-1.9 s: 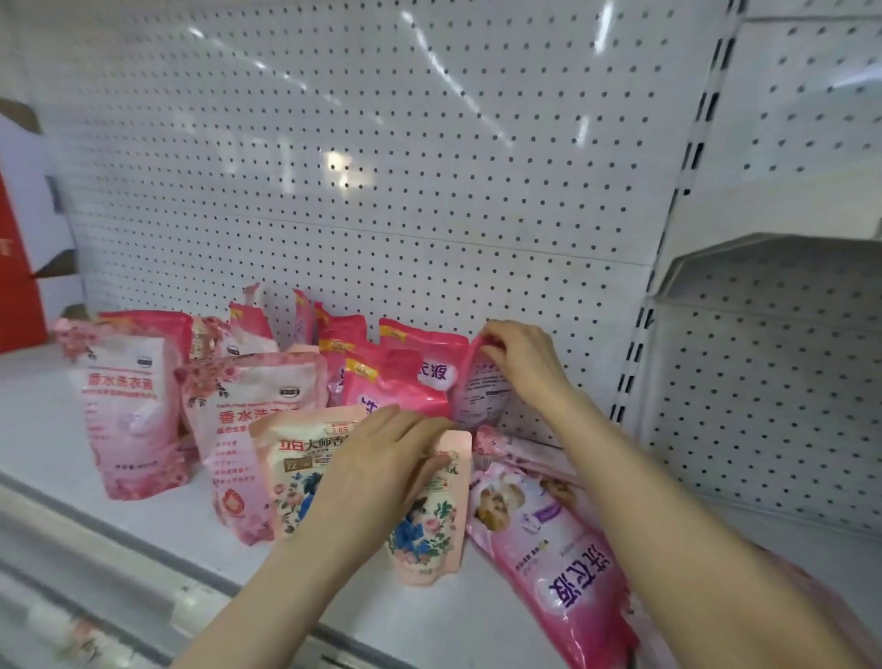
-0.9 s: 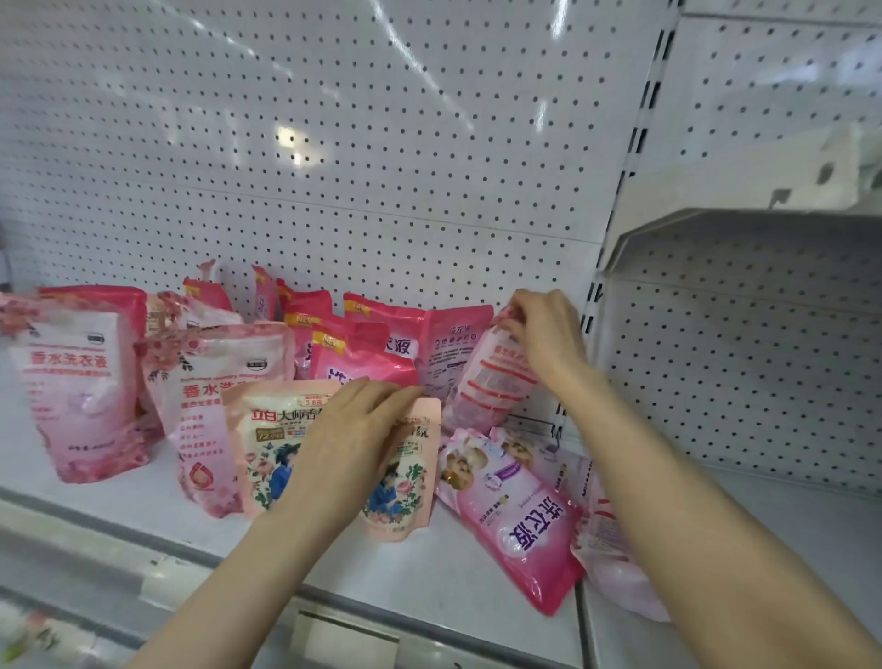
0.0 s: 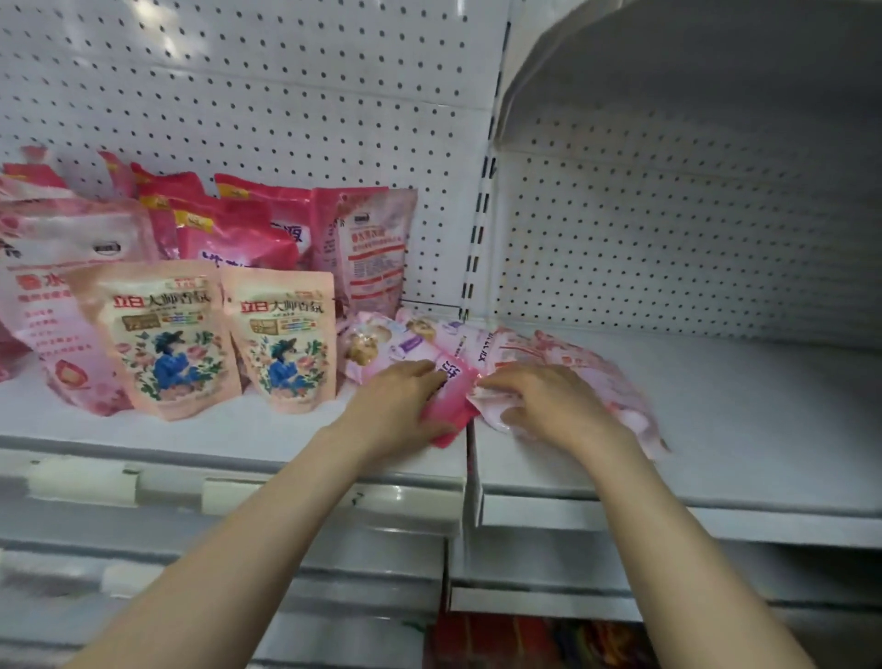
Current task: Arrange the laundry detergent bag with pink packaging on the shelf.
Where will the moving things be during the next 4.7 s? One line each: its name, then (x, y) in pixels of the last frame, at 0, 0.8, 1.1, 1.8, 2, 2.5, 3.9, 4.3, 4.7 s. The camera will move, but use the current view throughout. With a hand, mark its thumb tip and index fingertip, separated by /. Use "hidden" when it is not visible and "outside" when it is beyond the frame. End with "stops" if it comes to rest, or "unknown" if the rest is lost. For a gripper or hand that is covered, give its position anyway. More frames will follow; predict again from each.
hot pink detergent pouch: (407, 370) (421, 372) (436, 353) (395, 346) (392, 344) (368, 302) (376, 281) stops
hot pink detergent pouch: (452, 339) (467, 341) (475, 333) (447, 286) (442, 293) (436, 282) (454, 267) stops
pale pink floral detergent pouch: (513, 375) (596, 361) (596, 361) (596, 361) (596, 361) (596, 361) (596, 361) (597, 370) (530, 392)
pale pink floral detergent pouch: (606, 389) (606, 389) (606, 389) (606, 389) (606, 389) (606, 389) (645, 379) (695, 405) (744, 435)
left hand: (457, 428)/(445, 385) (447, 432)/(446, 434) (437, 335)/(432, 341) (377, 241)/(388, 204) (371, 232)/(384, 214) (345, 242)/(359, 214) (462, 361)/(489, 334) (608, 410)/(614, 402) (547, 394)/(523, 369)
right hand: (505, 416)/(473, 381) (512, 382)/(513, 365) (539, 336)/(527, 332) (479, 246)/(470, 198) (479, 235)/(457, 214) (464, 227)/(446, 195) (627, 386)/(641, 378) (719, 448)/(712, 429) (655, 389)/(679, 379)

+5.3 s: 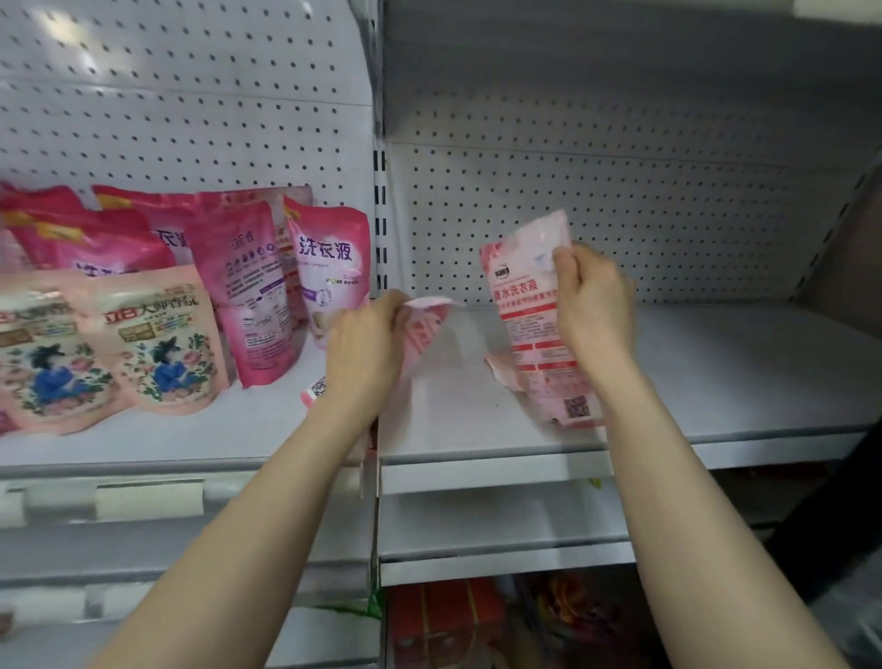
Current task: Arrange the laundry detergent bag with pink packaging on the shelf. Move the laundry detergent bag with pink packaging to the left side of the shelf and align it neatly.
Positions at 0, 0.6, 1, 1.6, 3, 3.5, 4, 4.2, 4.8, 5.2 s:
pale pink floral detergent pouch: (393, 348) (304, 334) (317, 336) (319, 328) (311, 312) (311, 312) (311, 312) (311, 312) hidden hidden
pale pink floral detergent pouch: (542, 320) (392, 300) (401, 293) (401, 293) (401, 293) (401, 293) (401, 293) (401, 293) hidden hidden
small peach illustrated detergent pouch: (504, 371) (504, 371) (556, 359) (492, 382) (475, 385) (283, 479) (182, 524) (69, 514) outside outside
small peach illustrated detergent pouch: (158, 341) (158, 341) (158, 341) (158, 341) (158, 341) (136, 338) (35, 415) outside outside outside
left hand: (399, 303)/(405, 300) (254, 296)/(263, 293) (305, 287)/(291, 266) (263, 276)/(216, 230) (291, 406)/(284, 364) (145, 361)/(70, 316) (17, 432)/(7, 407) outside outside outside
right hand: (566, 249)/(554, 282) (432, 266)/(412, 280) (480, 356)/(490, 376) (495, 369)/(529, 359) (479, 384)/(494, 372) (352, 463)/(372, 444) (282, 504)/(312, 476) (202, 490)/(239, 455) outside outside

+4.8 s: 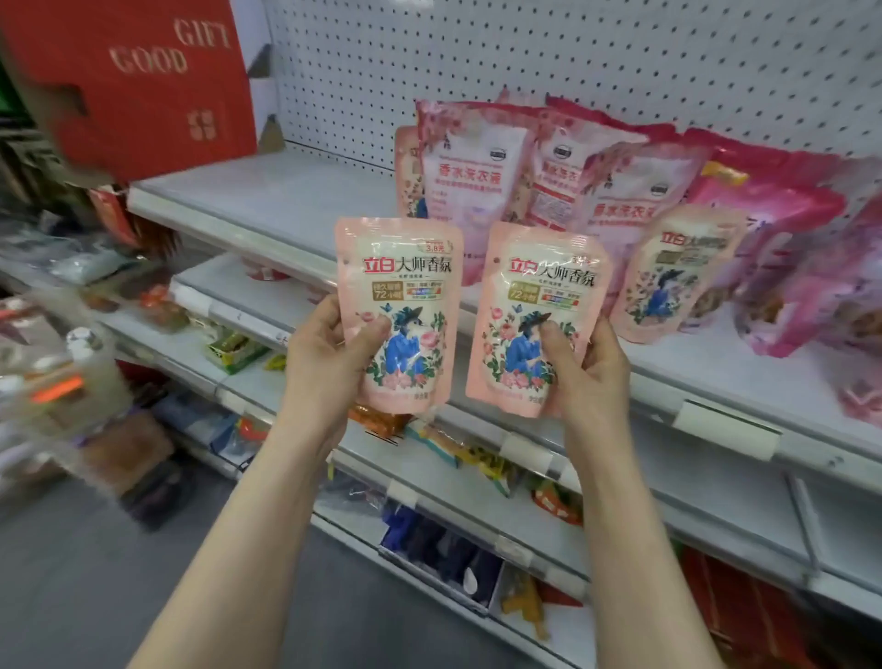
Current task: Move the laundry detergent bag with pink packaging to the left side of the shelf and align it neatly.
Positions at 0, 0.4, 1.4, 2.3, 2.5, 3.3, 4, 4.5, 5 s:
small peach illustrated detergent pouch: (537, 320) (327, 211) (290, 105) (282, 69) stops
small peach illustrated detergent pouch: (400, 314) (207, 202) (199, 109) (258, 88) (259, 89) (241, 80) stops
small peach illustrated detergent pouch: (411, 172) (411, 172) (411, 172) (411, 172) (411, 172) (411, 172) (388, 164) (316, 145) (254, 136)
small peach illustrated detergent pouch: hidden hidden (355, 140) (355, 140) (355, 140) (355, 140) (367, 156) (333, 125) (294, 117)
left hand: (385, 325)/(380, 299) (208, 218)/(208, 198) (207, 128)/(208, 116) (261, 142)/(258, 118) (276, 155)/(287, 133) (337, 154)/(354, 137) (389, 164)/(395, 167) (317, 140)/(326, 134) (253, 129)/(258, 118)
right hand: (545, 326)/(554, 306) (343, 211)/(350, 192) (305, 102)/(300, 95) (284, 81)/(288, 87) (290, 81)/(296, 88) (354, 187)/(359, 175) (389, 218)/(412, 194) (388, 155)/(417, 113) (361, 158)/(362, 152)

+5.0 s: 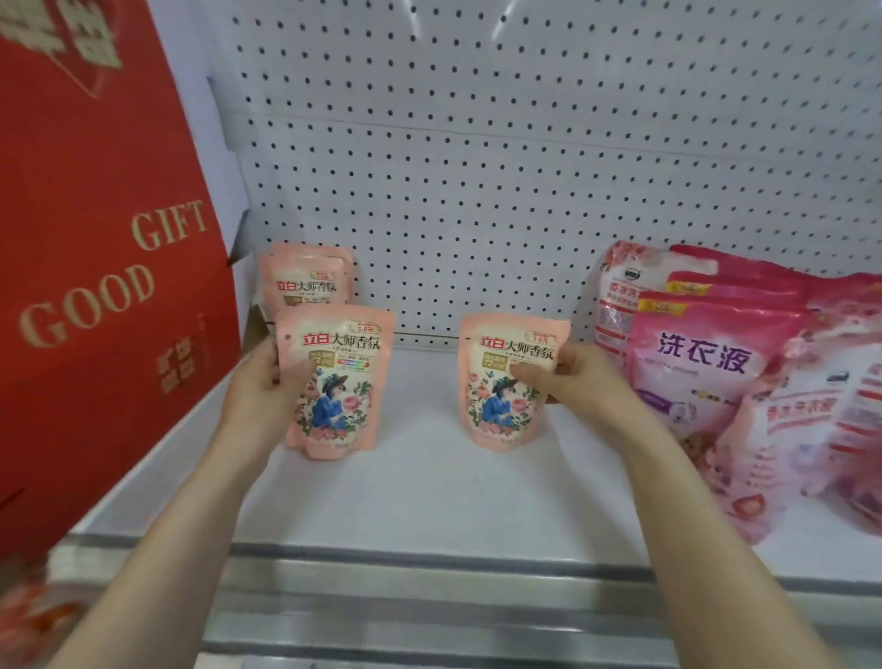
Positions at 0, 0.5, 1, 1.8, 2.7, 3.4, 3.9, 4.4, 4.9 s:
small peach illustrated detergent pouch: (332, 381) (271, 391) (274, 388) (287, 344) stops
small peach illustrated detergent pouch: (507, 379) (333, 319) (296, 314) stops
small peach illustrated detergent pouch: outside outside outside outside outside outside outside outside (832, 480)
left hand: (309, 361)/(309, 340) (256, 394)/(251, 367) (268, 432)/(254, 378) (278, 384)/(258, 354) (589, 485)/(611, 457) outside outside outside outside
right hand: (517, 374)/(516, 365) (339, 316)/(342, 312) (345, 256)/(351, 254) (302, 295)/(306, 286) (797, 524)/(780, 506) outside outside outside outside

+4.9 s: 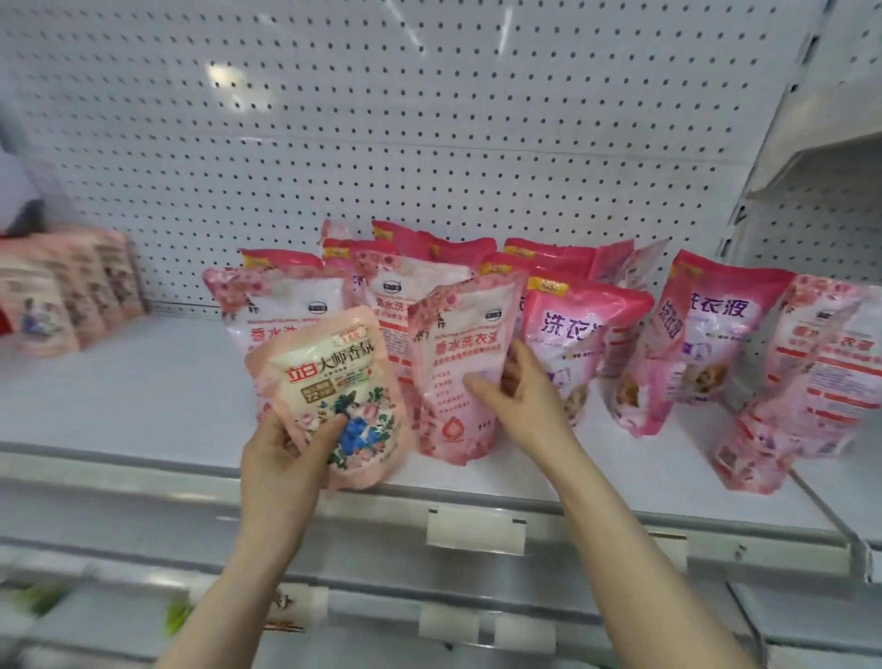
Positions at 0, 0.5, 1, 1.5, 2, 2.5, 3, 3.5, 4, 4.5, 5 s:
small peach illustrated detergent pouch: (338, 397) (270, 401) (280, 396) (284, 391) (227, 399) (24, 358) outside outside outside stops
small peach illustrated detergent pouch: (359, 354) (359, 354) (357, 364) (377, 384) (334, 438) (99, 377) (6, 322) outside outside stops
pale pink floral detergent pouch: (463, 366) (487, 366) stops
left hand: (340, 421)/(330, 402) (267, 422)/(250, 411) (250, 405)/(240, 375) (249, 404)/(251, 387) (178, 416)/(181, 395) outside outside outside outside outside outside
right hand: (465, 379)/(488, 342) (498, 378)/(565, 331) (364, 315)/(365, 313) (374, 368)/(391, 368) (336, 402)/(332, 407) (96, 346)/(89, 341) outside/(12, 295) outside outside outside (50, 335)/(53, 318)

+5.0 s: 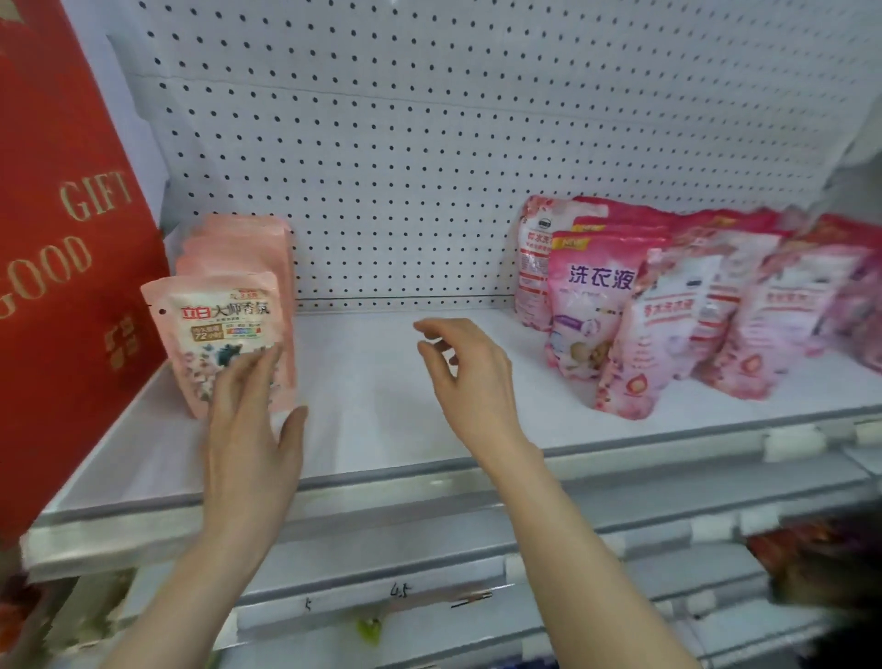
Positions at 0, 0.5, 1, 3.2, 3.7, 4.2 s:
pale pink floral detergent pouch: (659, 331) (659, 331) (693, 326) hidden hidden hidden
hot pink detergent pouch: (595, 303) (595, 303) (579, 309) (411, 318) (409, 311) (413, 286)
hot pink detergent pouch: (613, 230) (613, 230) (613, 230) hidden (402, 207) (402, 207)
left hand: (298, 411)/(273, 347) (551, 357)/(536, 312) (575, 331)/(544, 300) (405, 348)/(378, 306) (404, 340)/(375, 300) (401, 328)/(375, 290)
right hand: (429, 344)/(418, 325) (655, 331)/(728, 295) (665, 352)/(744, 296) unknown

